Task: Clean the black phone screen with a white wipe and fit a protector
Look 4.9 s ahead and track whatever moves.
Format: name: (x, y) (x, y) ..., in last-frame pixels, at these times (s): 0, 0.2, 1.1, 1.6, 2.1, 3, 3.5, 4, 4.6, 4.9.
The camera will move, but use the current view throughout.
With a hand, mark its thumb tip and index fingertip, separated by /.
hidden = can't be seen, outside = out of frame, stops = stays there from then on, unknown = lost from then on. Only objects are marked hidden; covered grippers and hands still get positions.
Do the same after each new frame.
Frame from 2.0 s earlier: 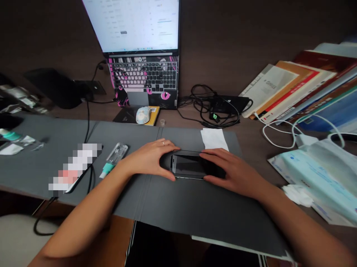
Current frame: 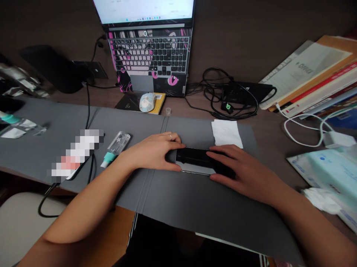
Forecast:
right hand: (212, 174)/(205, 155) (213, 175)/(206, 155) (222, 187)/(213, 148) (223, 184)/(213, 153) (223, 180)/(213, 158) (221, 187)/(218, 168) (220, 188)/(213, 166) (220, 191)/(217, 172) (212, 195)/(204, 167) (204, 195)/(196, 164)

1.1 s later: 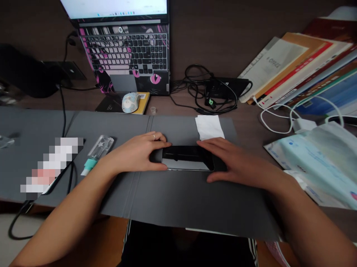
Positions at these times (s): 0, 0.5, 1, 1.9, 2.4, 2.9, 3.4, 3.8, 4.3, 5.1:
right hand: (207, 179)/(196, 143) (207, 176)/(198, 148) (208, 173)/(198, 152) (205, 179)/(203, 162) (205, 180)/(198, 160) (205, 184)/(202, 165) (197, 188)/(189, 162) (190, 190)/(182, 160) (187, 192)/(178, 162) (208, 142)/(206, 137)

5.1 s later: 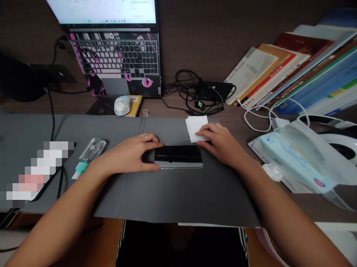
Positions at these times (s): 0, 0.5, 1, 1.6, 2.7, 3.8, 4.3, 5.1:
white wipe: (197, 128) (195, 134) (193, 140) (203, 134) (195, 136) (178, 158) (180, 152) (168, 156)
left hand: (159, 165)/(164, 146) (159, 165)/(165, 146) (159, 165)/(165, 146) (159, 165)/(165, 147) (159, 165)/(164, 147) (159, 165)/(165, 146) (160, 165)/(165, 146) (161, 154)/(168, 144)
right hand: (198, 141)/(196, 136) (202, 138)/(200, 141) (199, 144)/(197, 147) (219, 122)/(215, 122) (197, 142)/(194, 139) (184, 175)/(178, 162) (184, 170)/(179, 158) (177, 191)/(166, 160)

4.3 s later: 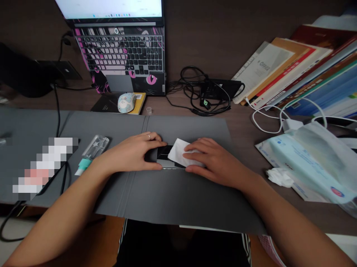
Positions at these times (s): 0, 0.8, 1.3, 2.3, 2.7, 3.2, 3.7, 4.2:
white wipe: (184, 153) (170, 156) (172, 155) (185, 159) (195, 158) (196, 155) (194, 156) (190, 155)
left hand: (162, 165)/(168, 146) (164, 153)/(171, 144) (157, 140)/(168, 137) (160, 144)/(168, 143) (161, 145)/(168, 145) (160, 145)/(168, 146) (155, 147)/(170, 142) (155, 147)/(169, 145)
right hand: (187, 171)/(182, 158) (179, 193)/(168, 160) (174, 190)/(166, 159) (181, 174)/(184, 162) (183, 176)/(191, 162) (185, 169)/(195, 159) (187, 161)/(195, 160) (190, 158)/(190, 160)

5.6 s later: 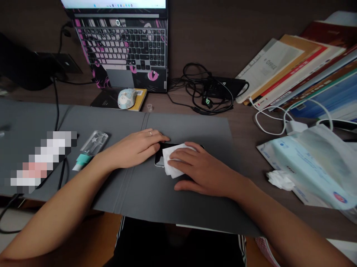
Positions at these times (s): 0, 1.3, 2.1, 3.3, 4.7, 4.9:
white wipe: (176, 159) (182, 156) (195, 158) (190, 157) (198, 159) (189, 157)
right hand: (174, 188)/(169, 166) (178, 168)/(178, 158) (189, 155)/(193, 160) (185, 160)/(187, 160) (196, 151)/(199, 162) (188, 158)/(186, 162)

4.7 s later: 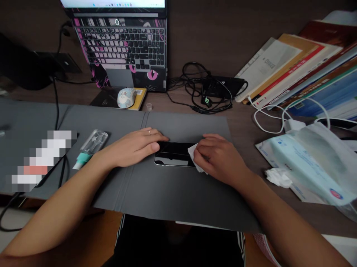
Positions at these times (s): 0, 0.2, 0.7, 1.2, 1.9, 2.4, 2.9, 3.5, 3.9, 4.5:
white wipe: (197, 157) (188, 155) (184, 156) (180, 153) (186, 154) (187, 148) (193, 157) (192, 156) (191, 156) (170, 154)
left hand: (160, 145)/(169, 141) (160, 145)/(170, 141) (159, 146)/(170, 140) (159, 148)/(170, 140) (164, 145)/(168, 138) (164, 155)/(167, 140) (164, 156)/(166, 142) (164, 156)/(166, 142) (163, 155)/(167, 141) (159, 137)/(167, 143)
right hand: (195, 149)/(198, 160) (188, 156)/(186, 160) (184, 160)/(181, 160) (176, 181)/(172, 159) (186, 160)/(183, 157) (190, 153)/(188, 155) (190, 155)/(189, 157) (190, 154)/(190, 158) (189, 155)/(190, 158) (172, 159)/(168, 158)

